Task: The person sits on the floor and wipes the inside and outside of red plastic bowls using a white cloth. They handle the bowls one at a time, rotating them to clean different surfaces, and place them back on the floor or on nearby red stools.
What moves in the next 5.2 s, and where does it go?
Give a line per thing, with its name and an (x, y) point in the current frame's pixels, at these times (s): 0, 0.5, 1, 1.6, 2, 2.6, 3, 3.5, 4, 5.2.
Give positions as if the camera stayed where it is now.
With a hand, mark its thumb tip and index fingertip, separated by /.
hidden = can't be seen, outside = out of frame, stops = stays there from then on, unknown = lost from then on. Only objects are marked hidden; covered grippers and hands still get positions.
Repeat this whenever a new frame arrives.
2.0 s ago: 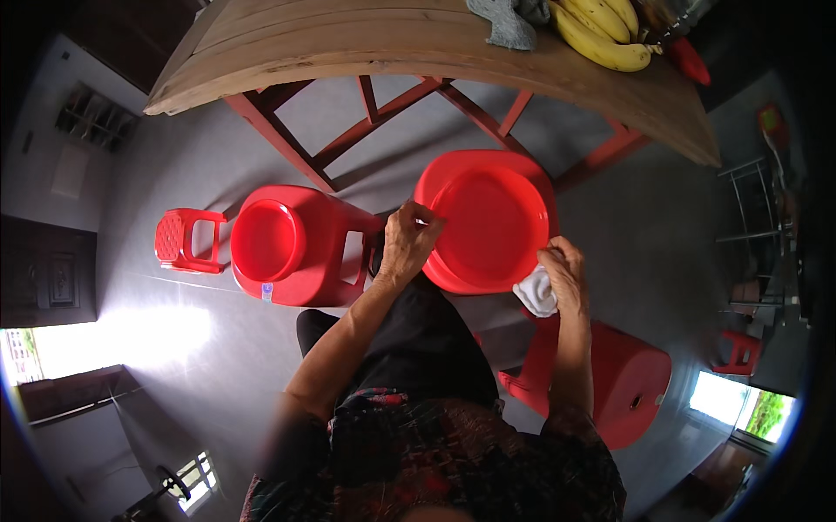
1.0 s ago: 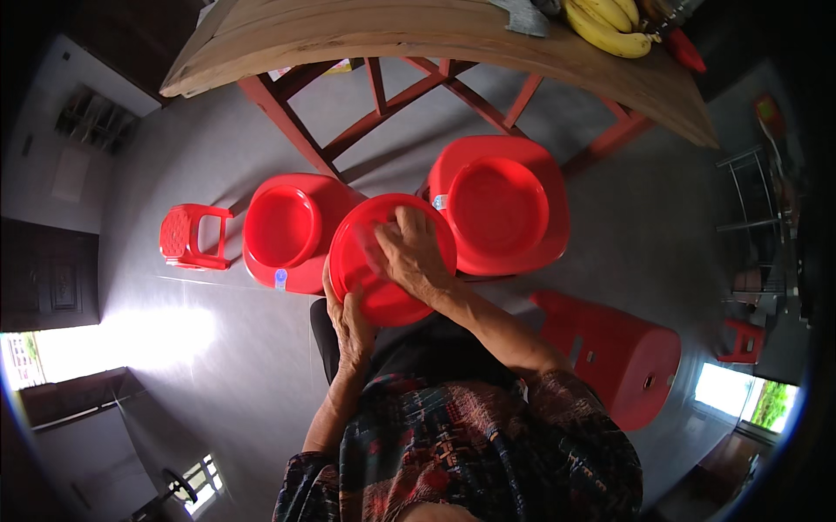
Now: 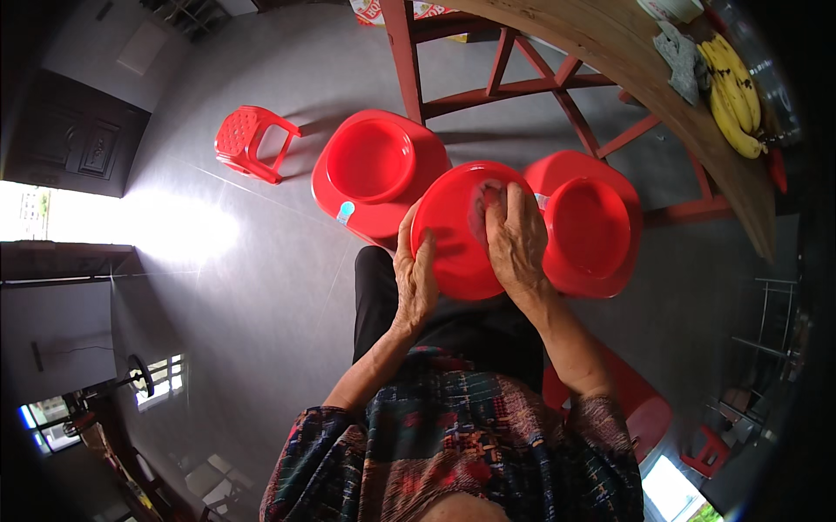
red plastic bowl: (473, 231) (457, 214) (464, 216) (456, 212) (446, 207) (440, 211) (437, 212) (443, 225) (453, 245) (464, 269)
white cloth: (489, 206) (427, 229) (451, 191) (439, 189) (422, 218) (471, 217) (419, 266) (425, 279) (479, 234) (435, 188)
left hand: (428, 230)/(421, 206) (405, 219)/(407, 198) (410, 222)/(400, 198) (398, 216)/(393, 192) (387, 215)/(381, 194) (390, 224)/(372, 190) (384, 227)/(373, 193) (410, 242)/(390, 212) (419, 245)/(408, 207) (407, 235)/(427, 219)
right hand: (499, 212)/(498, 199) (437, 256)/(420, 237) (458, 208)/(459, 193) (443, 203)/(436, 178) (435, 247)/(428, 219) (463, 241)/(456, 215) (418, 288)/(405, 264) (420, 296)/(420, 274) (485, 245)/(474, 223) (441, 222)/(430, 209)

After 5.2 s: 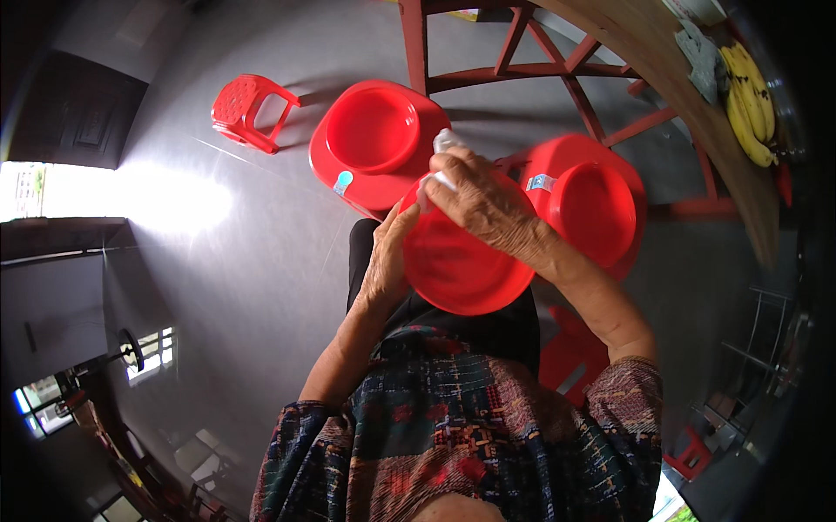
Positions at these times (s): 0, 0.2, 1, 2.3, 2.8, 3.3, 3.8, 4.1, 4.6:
red plastic bowl: (468, 245) (450, 222) (421, 193) (396, 201) (379, 187) (383, 198) (393, 196) (398, 204) (408, 233)
white cloth: (443, 159) (479, 160) (402, 256) (418, 186) (372, 193) (389, 188) (411, 201) (425, 182) (423, 199)
left hand: (410, 206)/(431, 191) (393, 204)/(408, 184) (349, 213)/(380, 195) (420, 254)/(389, 248) (415, 236)/(406, 214) (415, 243)/(411, 225) (423, 243)/(416, 232) (426, 258)/(419, 242) (425, 284)/(417, 270)
right hand: (447, 195)/(436, 181) (476, 191)/(476, 186) (404, 263)/(392, 254) (442, 214)/(419, 181) (371, 209)/(375, 193) (384, 208)/(382, 188) (433, 195)/(423, 177) (433, 159)/(423, 156) (423, 192)/(419, 180)

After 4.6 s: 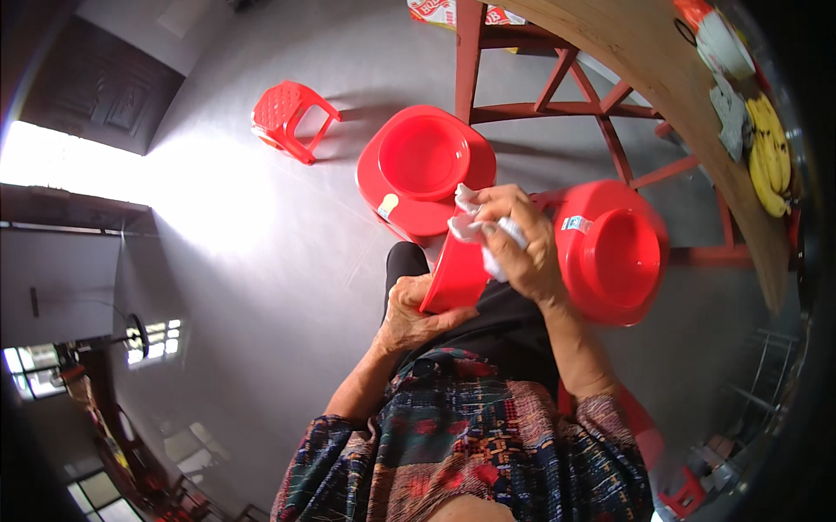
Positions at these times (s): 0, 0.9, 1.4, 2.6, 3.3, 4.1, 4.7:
red plastic bowl: (462, 264) (493, 224) (471, 260) (441, 231) stops
white cloth: (485, 235) (445, 264) (513, 230) (454, 245) (512, 229) (494, 233) (457, 245)
left hand: (473, 313)/(468, 299) (471, 301)/(465, 280) (469, 324)/(459, 301) (402, 249)/(424, 227) (371, 225)/(418, 204) (371, 228)/(426, 201) (417, 244)/(455, 271)
right hand: (486, 229)/(483, 217) (440, 294)/(429, 276) (507, 204)/(489, 198) (451, 262)/(452, 220) (513, 227)/(511, 191) (493, 207)/(494, 176) (458, 235)/(454, 217)

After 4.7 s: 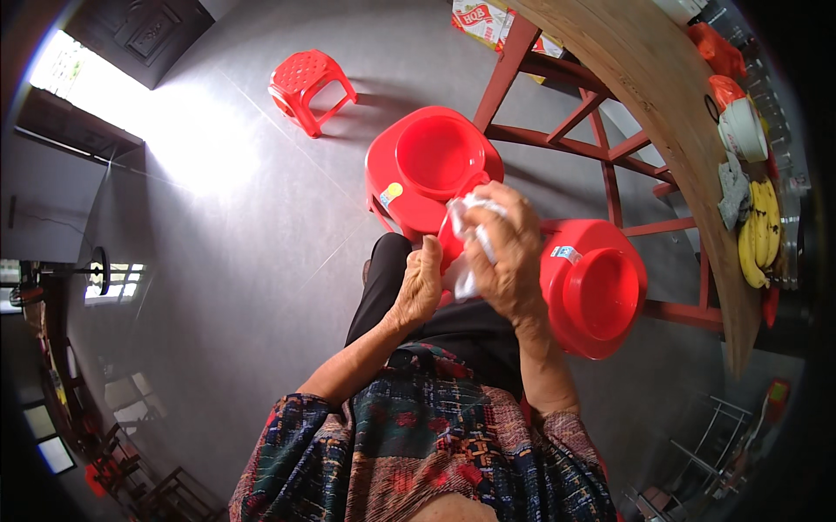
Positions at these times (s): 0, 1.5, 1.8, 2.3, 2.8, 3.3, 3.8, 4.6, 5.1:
red plastic bowl: (457, 224) (465, 233) (461, 220) (461, 218) (448, 144) (440, 151) stops
white cloth: (469, 241) (514, 255) (473, 244) (474, 264) (497, 304) (504, 304) (523, 322) (588, 360) (583, 352)
left hand: (426, 232)/(452, 269) (404, 215)/(436, 203) (414, 205)/(447, 206) (424, 201)/(442, 195) (468, 185)/(465, 177) (447, 192)/(452, 182) (485, 215)/(493, 194) (576, 257)/(563, 248) (575, 268)/(565, 258)
right hand: (472, 232)/(473, 214) (537, 220)/(521, 204) (463, 261)/(479, 227) (465, 281)/(467, 257) (519, 294)/(515, 276) (526, 296)/(524, 278) (533, 315)/(535, 297) (607, 338)/(609, 340) (604, 333)/(603, 335)

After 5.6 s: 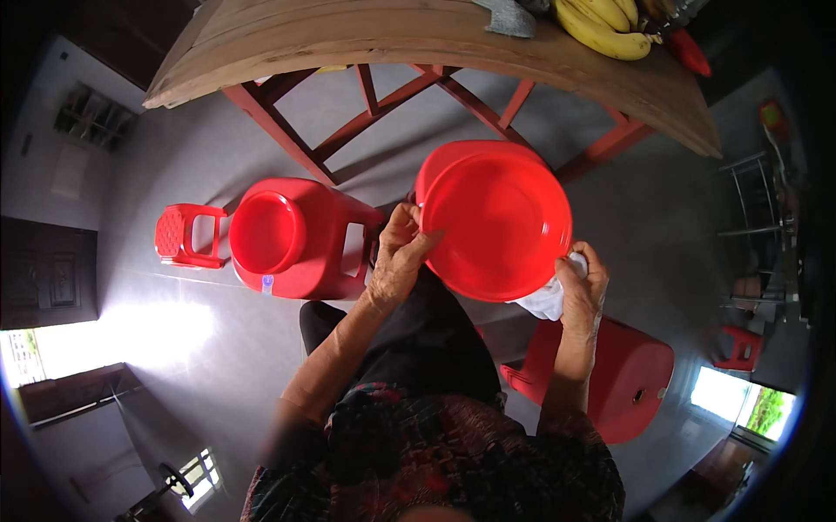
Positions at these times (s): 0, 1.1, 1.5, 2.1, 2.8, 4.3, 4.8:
red plastic bowl: (496, 226) (358, 273) (348, 270) (346, 268) (336, 278) (337, 273) (327, 285)
white cloth: (549, 295) (361, 285) (360, 263) (346, 257) (372, 291) (357, 313) (364, 291)
left hand: (435, 234)/(425, 224) (319, 292)/(317, 266) (314, 286)/(303, 261) (310, 287)/(302, 265) (303, 294)/(292, 265) (315, 286)/(273, 258) (298, 296)/(290, 270)
right hand: (558, 258)/(563, 259) (358, 321)/(346, 308) (378, 270)/(363, 235) (360, 261)/(330, 234) (399, 298)/(388, 290) (357, 319)/(336, 312) (387, 292)/(372, 282)

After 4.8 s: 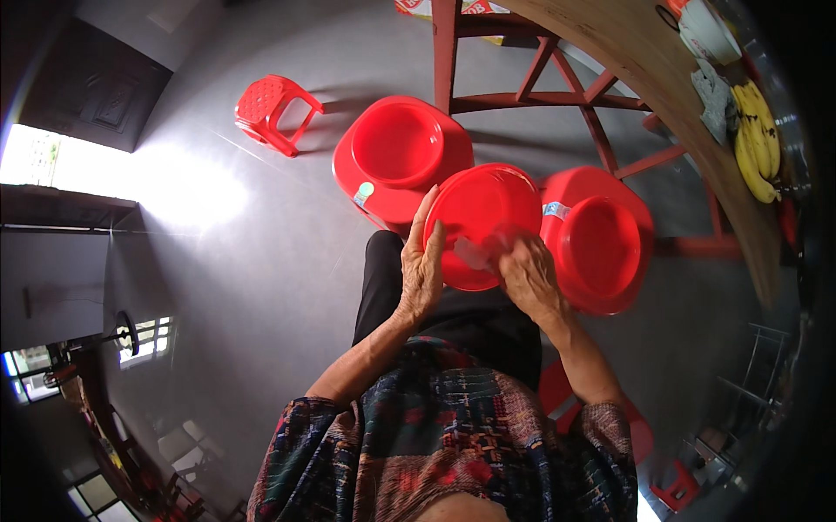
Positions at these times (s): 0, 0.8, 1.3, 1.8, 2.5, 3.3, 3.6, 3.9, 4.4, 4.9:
red plastic bowl: (482, 226) (469, 223) (484, 235) (468, 225) (454, 204) (458, 214) (462, 214) (460, 213) (471, 214) (451, 208)
white cloth: (483, 249) (468, 234) (442, 181) (486, 247) (421, 255) (430, 249) (429, 199) (453, 231) (455, 159) (458, 259)
left hand: (440, 221)/(433, 192) (424, 207)/(426, 191) (425, 211)/(436, 201) (430, 209)/(421, 189) (392, 201)/(399, 185) (402, 202)/(407, 190) (405, 203)/(414, 191) (404, 202)/(411, 188) (399, 204)/(420, 189) (392, 196)/(395, 181)
right hand: (503, 261)/(496, 245) (488, 258)/(481, 232) (439, 211)/(439, 194) (506, 241)/(508, 231) (436, 260)/(422, 246) (457, 289)/(443, 256) (434, 224)/(423, 194) (468, 256)/(466, 233) (468, 185)/(465, 159) (483, 267)/(476, 259)

